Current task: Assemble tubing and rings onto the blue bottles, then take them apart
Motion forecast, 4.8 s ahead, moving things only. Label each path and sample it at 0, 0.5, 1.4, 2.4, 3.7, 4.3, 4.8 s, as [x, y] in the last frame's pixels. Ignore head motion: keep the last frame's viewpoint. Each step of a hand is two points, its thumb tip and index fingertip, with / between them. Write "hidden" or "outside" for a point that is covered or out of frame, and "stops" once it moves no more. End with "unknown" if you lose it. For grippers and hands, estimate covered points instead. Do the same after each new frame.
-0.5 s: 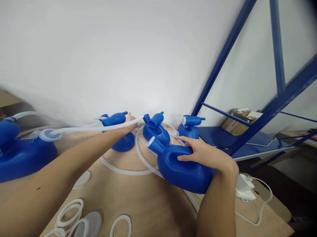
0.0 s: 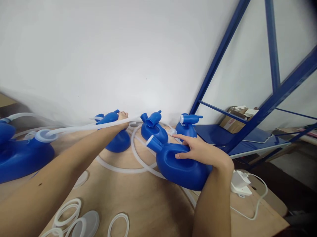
blue plastic bottle: [182, 165] [183, 165] [154, 150] [135, 156] [130, 164] [129, 165] [138, 171]
right hand: [175, 154]/[171, 135] [175, 153]/[172, 134] [153, 139]/[149, 129] [130, 148]/[126, 135] [131, 152]/[129, 144] [129, 153]/[129, 144] [117, 161]/[122, 150]

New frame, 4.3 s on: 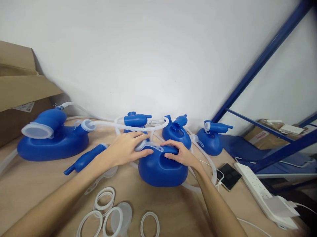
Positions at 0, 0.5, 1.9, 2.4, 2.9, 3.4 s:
blue plastic bottle: [162, 166] [171, 174] [169, 175] [172, 170] [173, 176] [174, 183]
left hand: [151, 150]/[148, 138] [153, 158]/[150, 149] [150, 153]/[150, 151] [146, 154]/[150, 136] [152, 159]/[158, 134] [154, 159]/[154, 135]
right hand: [163, 154]/[160, 145] [152, 160]/[154, 149] [157, 153]/[153, 152] [161, 149]/[157, 145] [165, 147]/[159, 145] [164, 149]/[157, 151]

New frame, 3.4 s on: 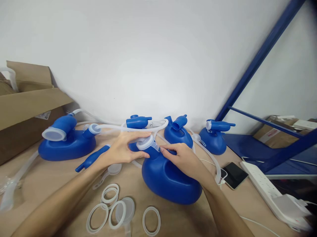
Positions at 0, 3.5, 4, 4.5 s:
blue plastic bottle: [170, 176] hidden [176, 154] [180, 159]
translucent corrugated tube with cap: hidden [66, 67] [50, 107] [33, 153]
left hand: [150, 155]/[151, 134] [95, 130]/[98, 129] unknown

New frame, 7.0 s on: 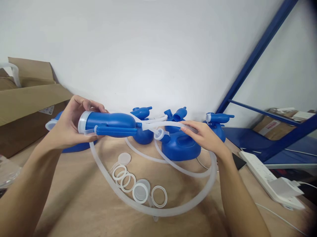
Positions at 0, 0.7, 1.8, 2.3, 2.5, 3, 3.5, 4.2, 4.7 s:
translucent corrugated tube with cap: [124, 197] [128, 199] [137, 202] [98, 131] [95, 135] [115, 192] [117, 193] [115, 195] [109, 194]
blue funnel with handle and white lid: [110, 124] [116, 127] hidden hidden hidden [129, 142] [132, 145] stops
left hand: [100, 133]/[88, 112] [108, 139]/[100, 112] unknown
right hand: [181, 127]/[176, 124] [184, 127]/[176, 117] [183, 144]/[174, 151] [173, 143]/[165, 144] [173, 144]/[164, 149] [171, 137]/[168, 123] [169, 134]/[164, 127] [165, 136]/[163, 128] [168, 136]/[165, 129]

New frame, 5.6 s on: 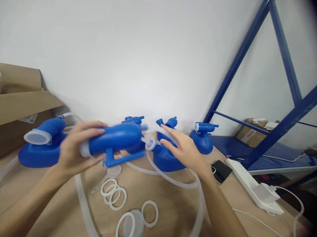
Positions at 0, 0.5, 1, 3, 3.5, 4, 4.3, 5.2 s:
blue plastic bottle: [168, 157] [171, 157] [171, 145] [54, 178] [62, 159] [56, 158] [57, 161] [51, 159]
translucent corrugated tube with cap: [86, 214] hidden [170, 220] hidden [38, 218] stops
blue funnel with handle and white lid: [114, 140] [66, 107] [130, 135] hidden [34, 132] stops
blue plastic bottle: [135, 146] [135, 146] [135, 146] [135, 146] [135, 146] [132, 140] [133, 141] [159, 150]
open blue funnel with handle: [133, 121] [133, 121] [133, 121] [133, 121] [133, 121] [133, 121] [133, 121] [155, 130]
left hand: [107, 148]/[103, 130] [81, 122]/[47, 102] [122, 146]/[125, 145] unknown
right hand: [162, 139]/[160, 125] [173, 146]/[170, 139] [171, 131]/[169, 119] [39, 173]/[53, 150] [84, 157]/[87, 151] [134, 141]/[139, 131] [134, 141]/[140, 132] [164, 142]/[162, 135]

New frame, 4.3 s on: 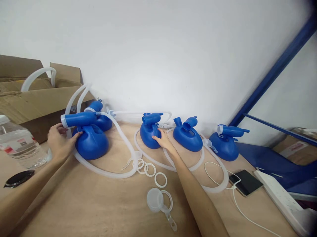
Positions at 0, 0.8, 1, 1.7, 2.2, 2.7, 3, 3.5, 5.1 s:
blue plastic bottle: [150, 136] [177, 148] [188, 150] [179, 154] [173, 157] [174, 157] [174, 156] [173, 157] [168, 152]
open blue funnel with handle: [152, 118] [175, 128] [188, 131] [186, 137] [183, 138] [185, 141] [184, 141] [184, 140] [183, 148]
small white ring: [139, 164] [139, 164] [139, 164] [145, 156] [156, 137] [158, 141] hidden hidden [157, 137]
left hand: [83, 129]/[65, 124] [59, 128]/[57, 122] [85, 135]/[86, 127] [145, 160]/[143, 162] [159, 142]/[161, 134] [165, 147]/[166, 140] [167, 144]/[167, 143] [166, 145]/[165, 141] [161, 141]/[167, 144]
right hand: [152, 135]/[157, 128] [184, 141]/[181, 134] [196, 142]/[191, 137] [184, 145]/[181, 141] [180, 144]/[178, 145] [180, 145]/[177, 141] [180, 145]/[176, 141] [179, 152]/[187, 127] [180, 140]/[175, 142]

